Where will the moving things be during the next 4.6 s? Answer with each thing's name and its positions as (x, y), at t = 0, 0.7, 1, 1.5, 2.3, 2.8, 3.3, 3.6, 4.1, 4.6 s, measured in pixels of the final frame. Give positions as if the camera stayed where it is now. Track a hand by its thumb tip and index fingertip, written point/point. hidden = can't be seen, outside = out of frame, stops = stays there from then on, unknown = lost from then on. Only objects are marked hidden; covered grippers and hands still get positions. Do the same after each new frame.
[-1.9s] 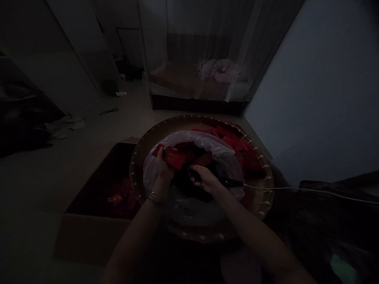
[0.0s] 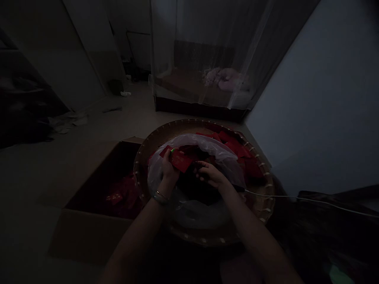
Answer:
red foil tea pouch: (179, 160) (179, 161) (179, 160) (179, 160) (181, 161) (187, 162) (193, 164) (200, 165) (202, 168) (204, 167)
handful of dark tea leaves: (200, 170) (201, 170) hidden hidden (200, 173) (201, 175) hidden hidden hidden (220, 162)
left hand: (171, 149)/(177, 149) (171, 149)/(177, 149) (171, 149)/(177, 149) (171, 149)/(176, 149) (172, 148)/(179, 149) (176, 149)/(183, 151) (184, 152)/(186, 153) (206, 173)/(202, 159) (197, 170)/(202, 166) (199, 169)/(202, 167)
right hand: (199, 173)/(195, 164) (204, 160)/(199, 160) (190, 180)/(188, 176) (190, 173)/(191, 172) (197, 163)/(196, 165) (197, 165)/(196, 169) (197, 165)/(195, 165) (203, 165)/(202, 166) (204, 175)/(208, 177) (225, 153)/(224, 156)

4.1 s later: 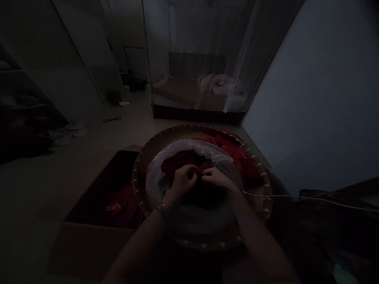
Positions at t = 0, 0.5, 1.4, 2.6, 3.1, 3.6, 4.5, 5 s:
red foil tea pouch: (198, 172) (201, 171) (200, 173) (194, 174) (197, 173) (201, 174) (192, 168) (191, 163)
handful of dark tea leaves: hidden (216, 166) (206, 169) hidden hidden hidden hidden hidden
left hand: (193, 174)/(198, 170) (196, 174)/(199, 171) (199, 174)/(198, 170) (191, 171)/(191, 164) (195, 171)/(195, 166) (202, 182)/(202, 177) (189, 163)/(187, 160) (193, 167)/(188, 159)
right hand: (201, 179)/(205, 181) (219, 156)/(219, 159) (217, 157)/(208, 161) (194, 177)/(193, 174) (195, 180)/(195, 179) (207, 173)/(204, 169) (199, 180)/(196, 175) (198, 189)/(192, 185)

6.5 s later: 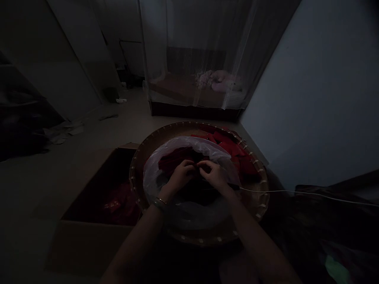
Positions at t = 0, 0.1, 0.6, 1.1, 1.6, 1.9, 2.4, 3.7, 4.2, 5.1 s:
red foil tea pouch: (197, 170) (197, 170) (196, 174) (196, 180) (195, 180) (199, 170) (199, 169) (200, 170) (197, 169) (201, 175)
black corded heat sealer: (233, 187) (233, 187) (233, 187) (233, 187) (233, 187) (233, 187) (233, 187) (233, 187) (216, 184) (222, 173)
left hand: (194, 174)/(197, 173) (194, 174)/(197, 173) (195, 171)/(196, 168) (197, 174)/(196, 173) (198, 171)/(195, 171) (202, 180)/(200, 176) (200, 179)/(200, 176) (199, 184)/(201, 176) (198, 177)/(199, 173) (201, 184)/(204, 177)
right hand: (201, 169)/(197, 166) (203, 169)/(197, 165) (197, 172)/(197, 175) (198, 181)/(203, 183) (200, 175)/(200, 172) (203, 169)/(203, 161) (211, 163)/(210, 164) unknown

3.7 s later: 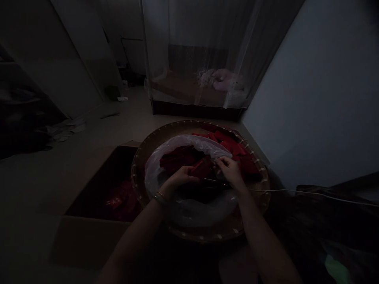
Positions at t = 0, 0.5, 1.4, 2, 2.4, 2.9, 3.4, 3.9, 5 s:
red foil tea pouch: (201, 169) (198, 167) (202, 173) (204, 176) (203, 175) (203, 176) (198, 165) (207, 184) hidden
black corded heat sealer: (223, 184) (218, 182) (223, 171) (223, 168) (223, 168) (223, 169) (225, 175) hidden hidden
left hand: (200, 182)/(202, 174) (200, 175)/(200, 171) (202, 182)/(205, 175) (202, 191)/(204, 189) (201, 189)/(202, 188) (201, 190)/(203, 189) (197, 178)/(198, 175) (200, 196)/(201, 195) (194, 165)/(194, 160)

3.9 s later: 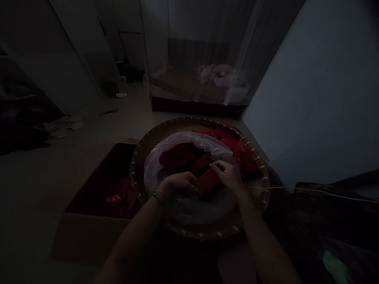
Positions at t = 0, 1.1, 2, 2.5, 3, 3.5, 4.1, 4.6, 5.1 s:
red foil tea pouch: hidden hidden (197, 157) (196, 167) (196, 169) (199, 160) (195, 160) (196, 166) (196, 165)
left hand: (200, 193)/(201, 192) (194, 162)/(194, 158) (193, 159)/(190, 157) (192, 165)/(197, 159) (193, 162)/(194, 158) (191, 160)/(191, 158) (188, 155)/(191, 151) unknown
right hand: (213, 163)/(212, 166) (203, 164)/(198, 161) (207, 157)/(208, 150) (200, 164)/(195, 153) (199, 163)/(194, 157) (207, 157)/(204, 157) (201, 162)/(200, 159) (202, 160)/(194, 160) (205, 155)/(192, 163)

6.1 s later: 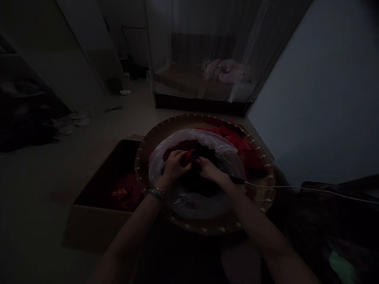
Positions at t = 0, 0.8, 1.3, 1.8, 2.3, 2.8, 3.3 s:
red foil tea pouch: (188, 158) (187, 157) (187, 157) (186, 157) (188, 157) (194, 161) (199, 166)
handful of dark tea leaves: hidden hidden hidden (205, 162) (207, 161) (216, 156) (215, 155)
left hand: (189, 162)/(188, 152) (188, 162)/(188, 152) (188, 161)/(188, 152) (187, 161)/(186, 151) (188, 161)/(188, 151) (195, 167)/(196, 157) (201, 172)/(201, 161)
right hand: (198, 169)/(192, 162) (196, 165)/(191, 159) (199, 165)/(195, 161) (203, 159)/(200, 153) (211, 153)/(205, 152) (219, 149)/(217, 146) (228, 146)/(217, 145)

